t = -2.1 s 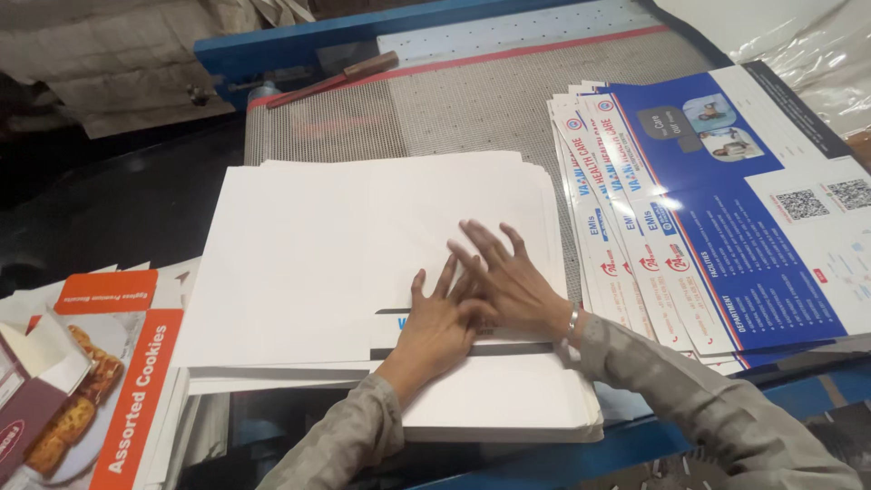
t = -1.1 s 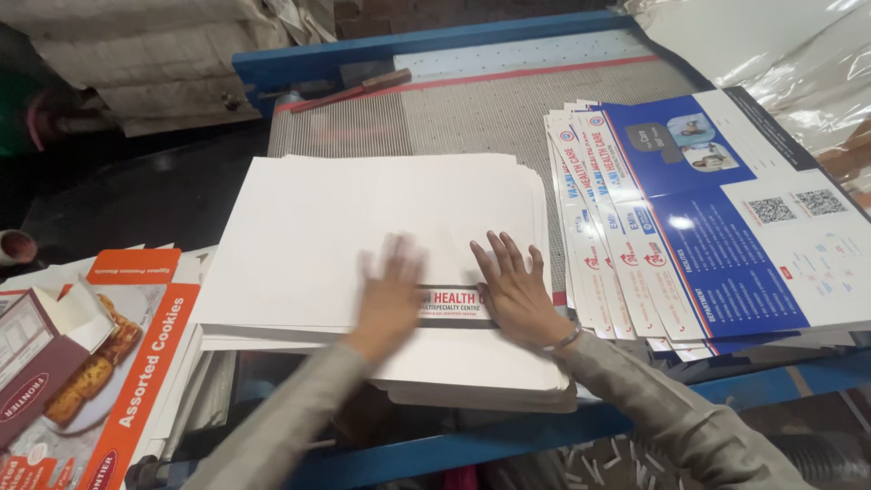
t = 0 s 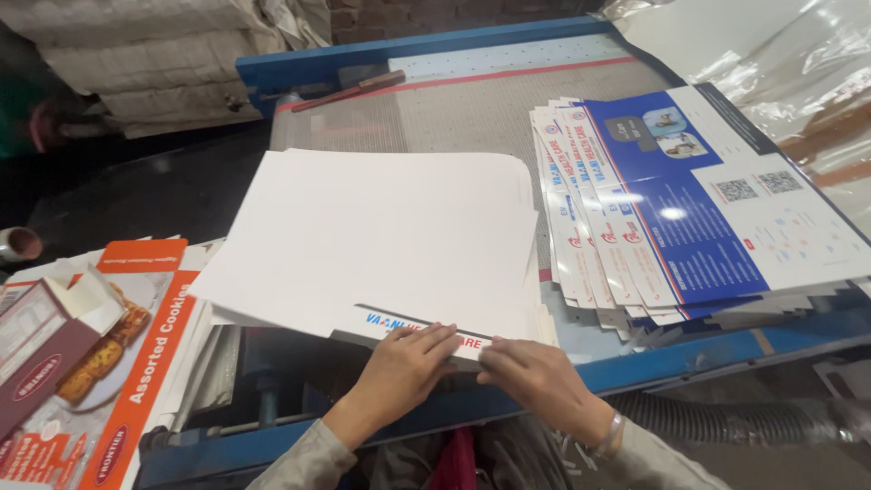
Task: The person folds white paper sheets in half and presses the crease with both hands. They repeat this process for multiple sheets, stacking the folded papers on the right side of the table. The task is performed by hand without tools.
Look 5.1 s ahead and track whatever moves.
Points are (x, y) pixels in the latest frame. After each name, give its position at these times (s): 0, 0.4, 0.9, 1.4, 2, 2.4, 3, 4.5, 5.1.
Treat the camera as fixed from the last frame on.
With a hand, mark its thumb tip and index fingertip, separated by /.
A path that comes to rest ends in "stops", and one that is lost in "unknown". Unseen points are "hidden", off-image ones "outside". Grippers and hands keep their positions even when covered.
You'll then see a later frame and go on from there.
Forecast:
white and blue printed folder sheet: (374, 245) (379, 256) (369, 259) (565, 99) (719, 191) (712, 186) stops
left hand: (452, 369)/(458, 340) (502, 364)/(486, 365) (494, 361)/(468, 373) (416, 380)/(383, 307) (451, 364)/(425, 308) (505, 374)/(478, 300) (498, 368)/(470, 322) (516, 295)/(511, 288) (514, 294)/(504, 289)
right hand: (483, 377)/(488, 350) (506, 342)/(506, 349) (490, 369)/(488, 363) (779, 201)/(771, 229) (849, 249)/(849, 260) (653, 297)/(655, 255) (527, 367)/(515, 322) (522, 286)/(519, 272) (523, 288)/(525, 273)

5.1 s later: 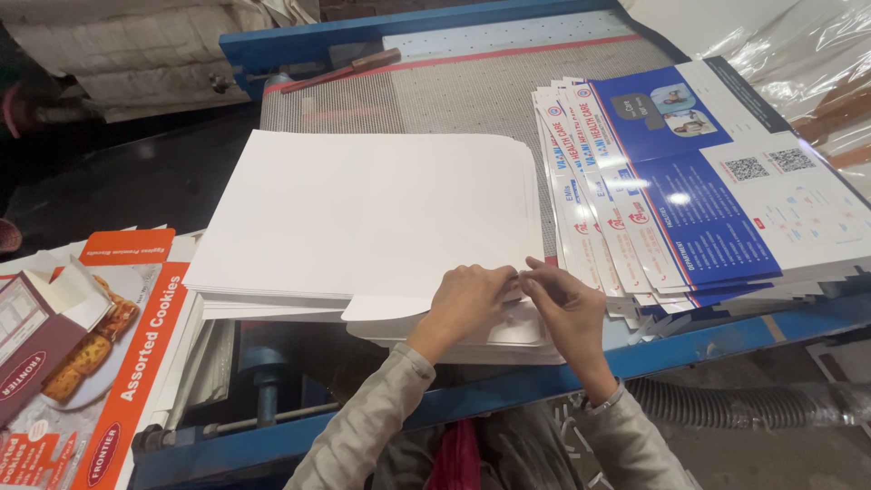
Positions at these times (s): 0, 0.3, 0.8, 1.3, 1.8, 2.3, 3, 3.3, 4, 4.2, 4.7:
white and blue printed folder sheet: (374, 218) (371, 215) (364, 218) (374, 217) (370, 204) (369, 199) (349, 217) (359, 208) (365, 211) (366, 230) (365, 246)
left hand: (518, 287)/(507, 282) (512, 285)/(508, 281) (518, 283)/(507, 282) (527, 276)/(514, 271) (474, 261)/(488, 230) (471, 276)/(475, 229) (462, 259)/(463, 223) (389, 245)/(381, 209) (409, 265)/(406, 233) (425, 299)/(415, 258) (474, 337)/(473, 332)
right hand: (528, 282)/(529, 266) (523, 276)/(521, 266) (620, 313)/(636, 299) (532, 290)/(534, 278) (518, 268)/(521, 267) (435, 297)/(422, 247) (449, 218)/(449, 178) (478, 199)/(471, 171) (474, 317)/(459, 287) (491, 368)/(463, 325) (483, 326)/(486, 326)

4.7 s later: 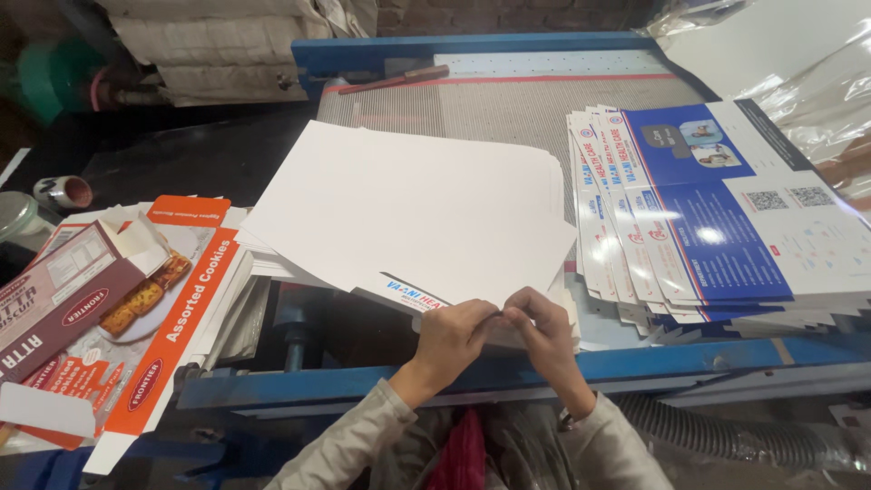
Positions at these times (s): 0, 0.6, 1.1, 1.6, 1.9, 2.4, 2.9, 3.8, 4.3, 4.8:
white and blue printed folder sheet: (408, 222) (438, 228) (438, 226) (615, 116) (741, 176) (744, 199) stops
white and blue printed folder sheet: (279, 238) (279, 238) (279, 238) (279, 238) (279, 238) (279, 238) (416, 204) stops
left hand: (496, 318)/(495, 313) (491, 319)/(488, 320) (505, 315)/(486, 334) (481, 332)/(455, 279) (455, 332)/(433, 289) (503, 348)/(471, 271) (515, 346)/(483, 291) (513, 296)/(516, 290) stops
right hand: (504, 313)/(507, 314) (500, 329)/(504, 330) (486, 343)/(500, 337) (783, 176)/(769, 190) outside/(869, 263) (842, 266)/(870, 265) (544, 325)/(535, 310) (522, 289)/(522, 282) (526, 292)/(522, 280) (519, 290)/(527, 289)

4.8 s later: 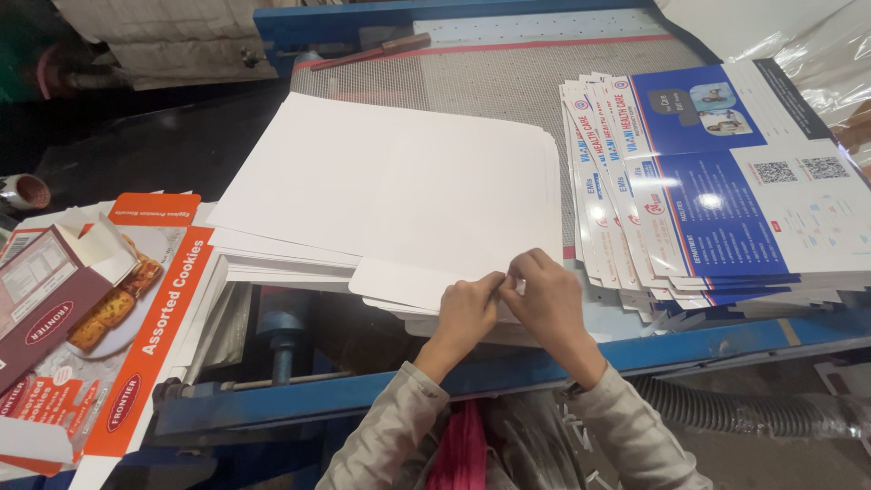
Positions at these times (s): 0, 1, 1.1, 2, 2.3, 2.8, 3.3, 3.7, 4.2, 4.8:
white and blue printed folder sheet: (395, 191) (394, 191) (394, 192) (389, 195) (383, 183) (378, 175) (384, 165) (372, 181) (387, 190) (382, 202)
left hand: (504, 286)/(506, 283) (499, 284)/(504, 279) (500, 284)/(504, 280) (517, 258)/(510, 258) (475, 258)/(481, 233) (469, 246)/(482, 221) (472, 259)/(480, 216) (473, 248)/(483, 224) (476, 292)/(464, 240) (485, 340)/(470, 287)
right hand: (511, 279)/(519, 277) (507, 277)/(516, 276) (511, 277)/(523, 279) (519, 267)/(525, 257) (530, 250)/(535, 246) (528, 241)/(535, 243) (430, 266)/(407, 219) (455, 199)/(451, 156) (490, 274)/(482, 233) (513, 334)/(510, 301)

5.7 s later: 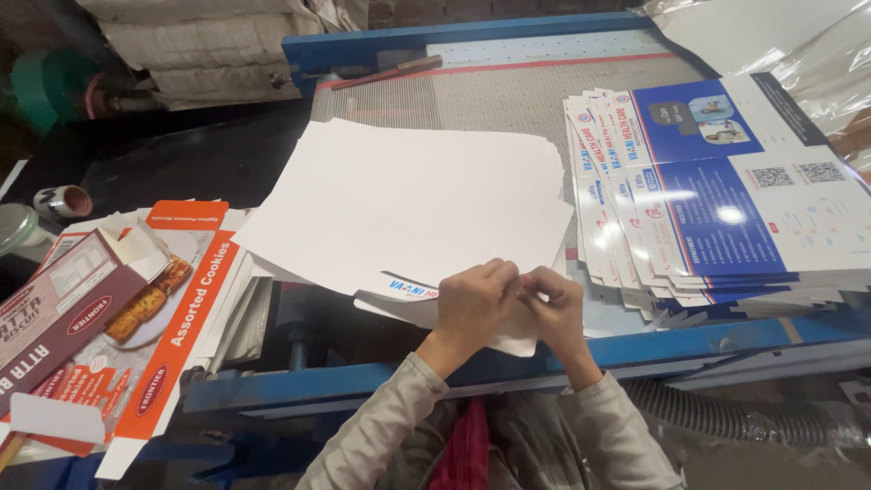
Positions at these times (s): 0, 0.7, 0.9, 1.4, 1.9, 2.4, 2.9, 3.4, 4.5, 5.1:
white and blue printed folder sheet: (408, 215) (425, 208) (409, 230) (585, 202) (751, 175) stops
white and blue printed folder sheet: (415, 313) (415, 313) (415, 313) (408, 197) (395, 190) (388, 182) (386, 178) (385, 175) (408, 159) (403, 157)
left hand: (524, 277)/(509, 282) (504, 280)/(489, 292) (493, 277)/(476, 255) (454, 337)/(457, 297) (467, 281)/(453, 282) (517, 255)/(510, 252) (519, 255)/(518, 253) (515, 255)/(516, 252) (510, 263)/(508, 260) (510, 263)/(508, 259)
right hand: (515, 287)/(518, 288) (500, 309)/(506, 303) (536, 270)/(531, 259) unknown

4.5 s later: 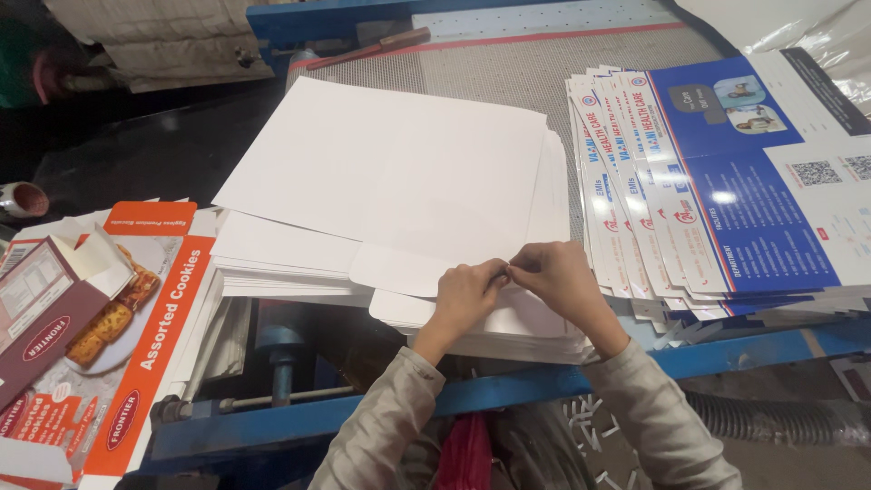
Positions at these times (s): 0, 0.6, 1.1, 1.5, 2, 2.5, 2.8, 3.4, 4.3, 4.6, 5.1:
white and blue printed folder sheet: (392, 174) (389, 173) (390, 175) (387, 178) (383, 178) (378, 177) (376, 179) (374, 181) (383, 197) (379, 191) (384, 171)
left hand: (508, 276)/(505, 271) (508, 275)/(505, 270) (507, 277)/(505, 274) (506, 277)/(503, 273) (505, 276)/(504, 271) (497, 278)/(502, 271) (499, 270)/(496, 267) (489, 267)/(486, 264) (499, 268)/(497, 262) (511, 266)/(503, 253) (443, 218)/(423, 182)
right hand: (511, 271)/(513, 267) (510, 270)/(510, 262) (510, 271)/(509, 265) (511, 269)/(508, 265) (508, 272)/(509, 260) (505, 269)/(515, 268) (654, 286)/(668, 274) (555, 279)/(557, 268) (522, 282)/(526, 259) (525, 264)/(529, 254) (535, 245)/(540, 241)

